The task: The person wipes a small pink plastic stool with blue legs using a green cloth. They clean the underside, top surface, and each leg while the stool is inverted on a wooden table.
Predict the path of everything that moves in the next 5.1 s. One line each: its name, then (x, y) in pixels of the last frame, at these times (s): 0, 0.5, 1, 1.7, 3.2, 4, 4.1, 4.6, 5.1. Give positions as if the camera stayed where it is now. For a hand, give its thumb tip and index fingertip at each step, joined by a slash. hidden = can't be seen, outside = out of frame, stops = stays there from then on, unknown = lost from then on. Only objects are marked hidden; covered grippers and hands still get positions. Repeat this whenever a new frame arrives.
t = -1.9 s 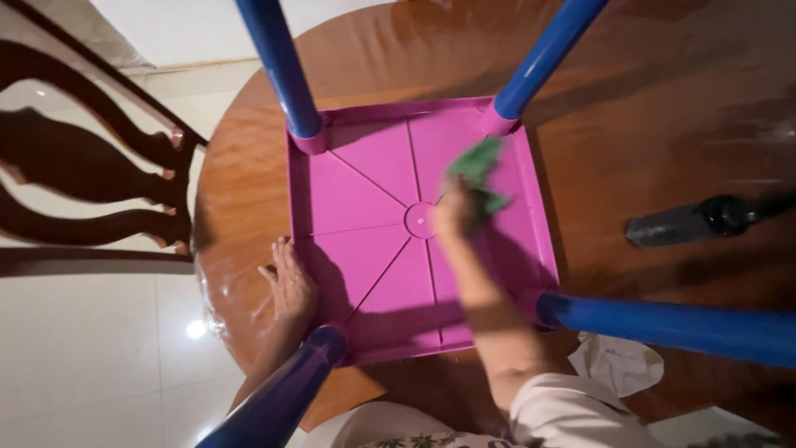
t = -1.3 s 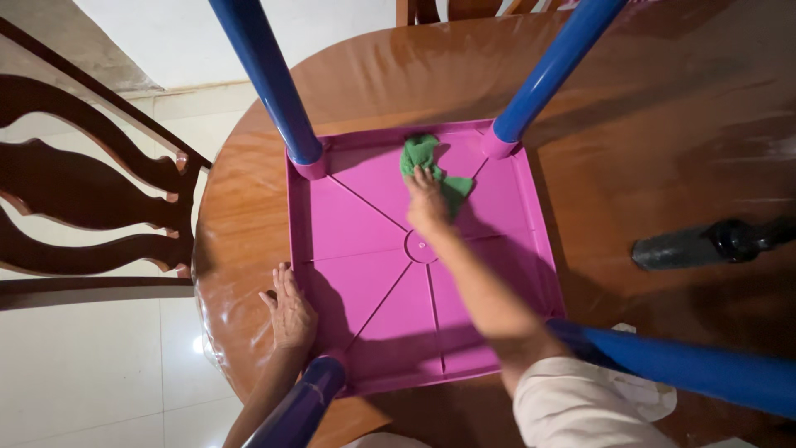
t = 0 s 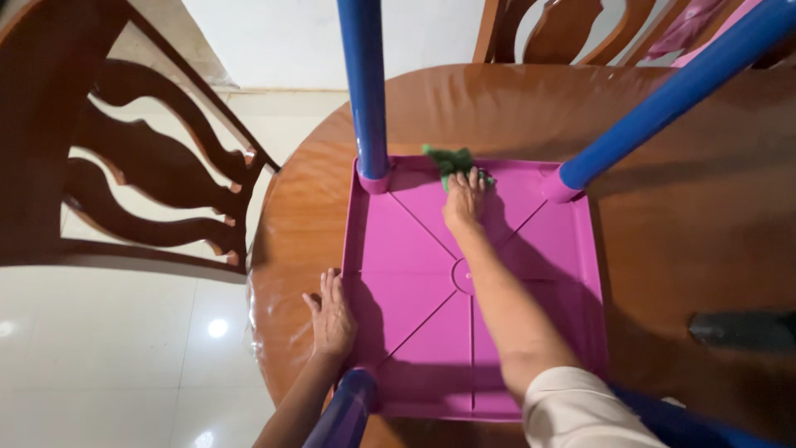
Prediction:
pink plastic stool with blue legs: (470, 275) (471, 273) (469, 278) (468, 278) (478, 289) (441, 258) (440, 261) (439, 277) (445, 261)
green cloth: (455, 167) (446, 249) (382, 272) (430, 339) (544, 395) (365, 380) (420, 447) (515, 342) (466, 336)
blue plastic stool leg: (678, 90) (678, 90) (678, 90) (678, 90) (678, 90) (683, 259) (683, 260) (674, 266) (751, 355)
left hand: (343, 303)/(336, 276) (343, 304)/(338, 275) (345, 301)/(338, 275) (347, 344)/(338, 316) (347, 394)/(351, 375) (421, 439)/(421, 367) outside/(440, 372) (462, 428)/(452, 384) (372, 401)/(365, 371)
right hand: (456, 196)/(448, 172) (457, 299)/(432, 271) (368, 313)/(350, 291) (433, 389)/(405, 358) (530, 429)/(535, 411) (392, 438)/(382, 433) (432, 445)/(419, 439) (459, 382)/(455, 361) (455, 377)/(467, 369)

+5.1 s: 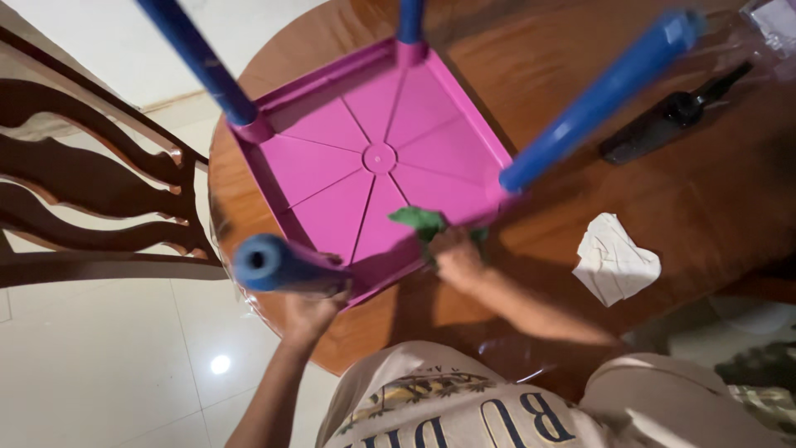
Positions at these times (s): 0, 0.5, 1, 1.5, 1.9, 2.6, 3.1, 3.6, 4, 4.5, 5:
green cloth: (428, 227) (402, 254) (384, 260) (455, 209) (386, 194) (361, 194) (351, 161) (363, 136) (353, 148) (414, 147) (417, 138)
blue plastic stool leg: (599, 102) (601, 124) (601, 124) (607, 144) (591, 142) stops
left hand: (351, 284)/(336, 263) (337, 283)/(322, 263) (329, 282)/(312, 265) (320, 303)/(318, 280) (321, 290)/(308, 277) (304, 258)/(286, 237) (304, 258)/(286, 238) (300, 254)/(285, 233) (299, 243)/(282, 224) stops
right hand: (431, 263)/(438, 254) (423, 276)/(428, 271) (376, 297)/(370, 291) (457, 210)/(461, 199) (378, 216)/(368, 194) (344, 230)/(337, 208) (319, 206)/(320, 178) (338, 185)/(342, 156) (380, 156)/(373, 148) (382, 175)/(382, 145) (405, 163)/(407, 131)

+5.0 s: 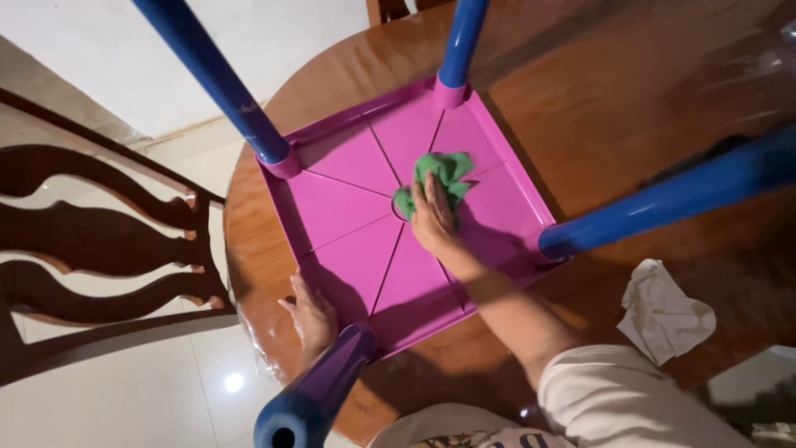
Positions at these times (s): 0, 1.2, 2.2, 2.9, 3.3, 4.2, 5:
pink plastic stool with blue legs: (412, 204) (408, 204) (406, 201) (406, 202) (406, 206) (374, 201) (375, 241)
green cloth: (439, 178) (434, 245) (436, 298) (450, 307) (468, 295) (408, 326) (472, 382)
blue plastic stool leg: (678, 195) (678, 195) (678, 195) (678, 195) (678, 195) (519, 276) (524, 276)
left hand: (319, 290)/(300, 270) (326, 297)/(301, 272) (331, 324)/(314, 302) (324, 333)/(321, 321) (327, 334)/(319, 319) (385, 327)/(368, 287) (560, 318)/(531, 240)
right hand: (427, 204)/(428, 170) (463, 305)/(423, 281) (450, 320)/(444, 319) (472, 328)/(452, 312) (495, 318)/(483, 295) (455, 372)/(428, 352) (478, 327)/(472, 274)

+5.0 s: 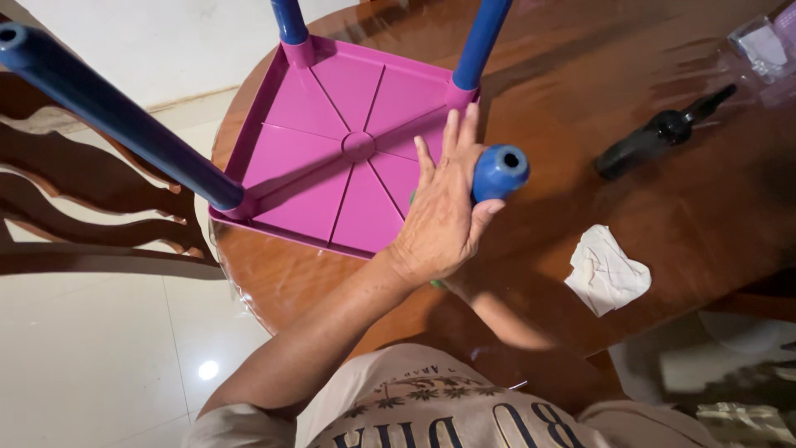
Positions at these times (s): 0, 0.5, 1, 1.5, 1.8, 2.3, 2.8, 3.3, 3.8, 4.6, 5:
pink plastic stool with blue legs: (358, 147) (363, 148) (358, 144) (361, 137) (372, 137) (384, 142) (370, 144) (298, 181) (285, 188) (335, 161) (342, 160)
green cloth: (437, 281) (442, 266) (482, 258) (442, 174) (445, 177) (399, 242) (349, 223) (370, 231) (369, 259) (287, 198) (238, 192)
blue plastic stool leg: (485, 187) (481, 188) (473, 198) (474, 198) (445, 225) (358, 206) (353, 201) (339, 204) (363, 193) (339, 187) (352, 200)
left hand: (505, 200)/(488, 142) (499, 209)/(485, 145) (421, 246)/(401, 193) (446, 247)/(425, 218) (426, 262)/(411, 233) (362, 264)/(345, 234) (336, 241)/(338, 218) (346, 237)/(364, 175) (368, 207)/(351, 187) (317, 214)/(351, 222) (330, 209)/(352, 219)
right hand: (444, 231)/(443, 192) (442, 218)/(464, 162) (474, 236)/(466, 206) (458, 194)/(456, 176) (460, 225)/(456, 201) (411, 229)/(402, 228) (332, 256)/(330, 183) (354, 247)/(355, 194) (338, 274)/(350, 239) (278, 225)/(264, 197) (223, 212)/(218, 214)

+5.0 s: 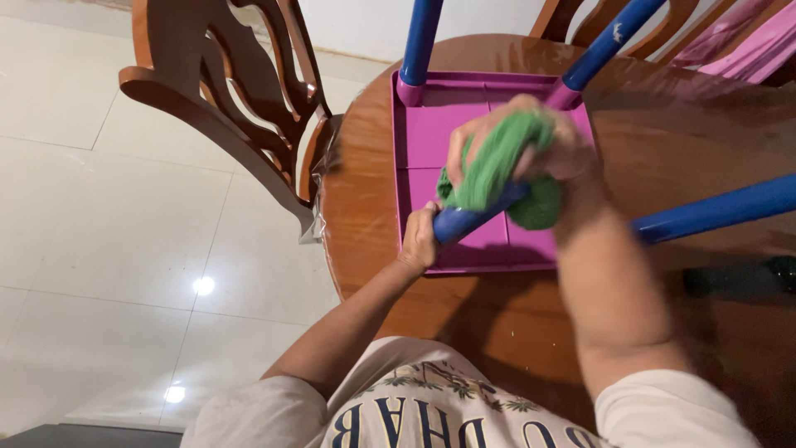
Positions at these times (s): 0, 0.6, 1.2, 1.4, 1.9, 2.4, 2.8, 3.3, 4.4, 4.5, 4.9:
pink plastic stool with blue legs: (498, 169) (501, 171) (518, 172) (508, 170) (501, 172) (492, 178) (499, 170) stops
green cloth: (504, 162) (479, 160) (443, 264) (437, 257) (427, 259) (431, 222) (441, 216) (416, 251) (432, 188) (471, 204) (442, 209)
blue plastic stool leg: (479, 207) (444, 230) (460, 209) (439, 205) (444, 193) (371, 161) (332, 170) (325, 167) (378, 171) (352, 162) (424, 194)
left hand: (436, 203)/(448, 221) (445, 235)/(445, 222) (481, 248)/(469, 153) (488, 227)/(499, 188) (495, 183)/(481, 164) (408, 131)/(392, 127) (356, 135)/(344, 138) (334, 133)/(320, 135) (350, 132)/(337, 125) (307, 123)/(298, 116) (412, 157)/(400, 142)
right hand: (496, 172)/(457, 170) (449, 193)/(490, 155) (414, 264)/(434, 218) (413, 272)/(429, 218) (404, 265)/(422, 226) (434, 218)/(429, 207) (439, 236)/(447, 212) (426, 279)/(425, 253) (405, 228)/(433, 168) (445, 237)/(463, 174) (432, 224)/(445, 190)

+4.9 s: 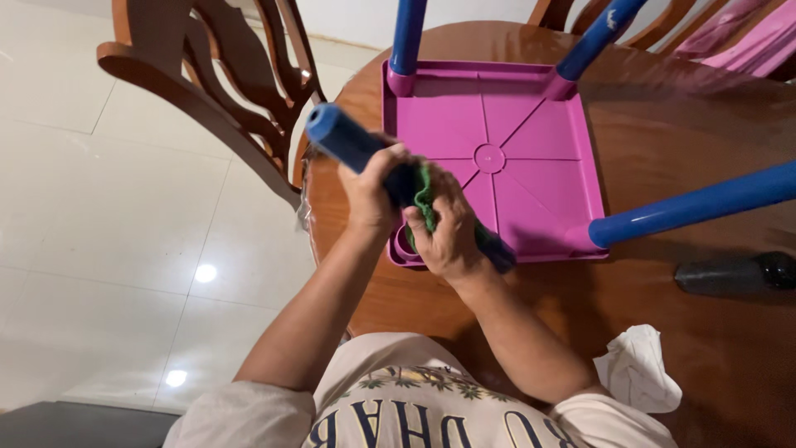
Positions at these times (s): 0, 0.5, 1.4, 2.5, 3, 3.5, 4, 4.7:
green cloth: (424, 199) (466, 237) (542, 187) (480, 181) (545, 155) (574, 182) (493, 209) (510, 157)
blue plastic stool leg: (404, 184) (424, 196) (538, 164) (489, 182) (483, 222) (512, 232) (500, 164) (490, 210)
left hand: (388, 145)/(377, 130) (436, 178)/(425, 154) (502, 205)/(481, 143) (441, 286)/(434, 228) (410, 314)/(421, 239) (430, 305)/(447, 278) (473, 218)/(458, 197) (454, 259)/(460, 248)
right hand: (413, 214)/(427, 180) (466, 199)/(430, 193) (540, 165)/(543, 133) (463, 184)/(516, 161) (543, 142)/(545, 137) (571, 169)/(562, 145) (522, 188)/(518, 187) (515, 152)/(518, 134)

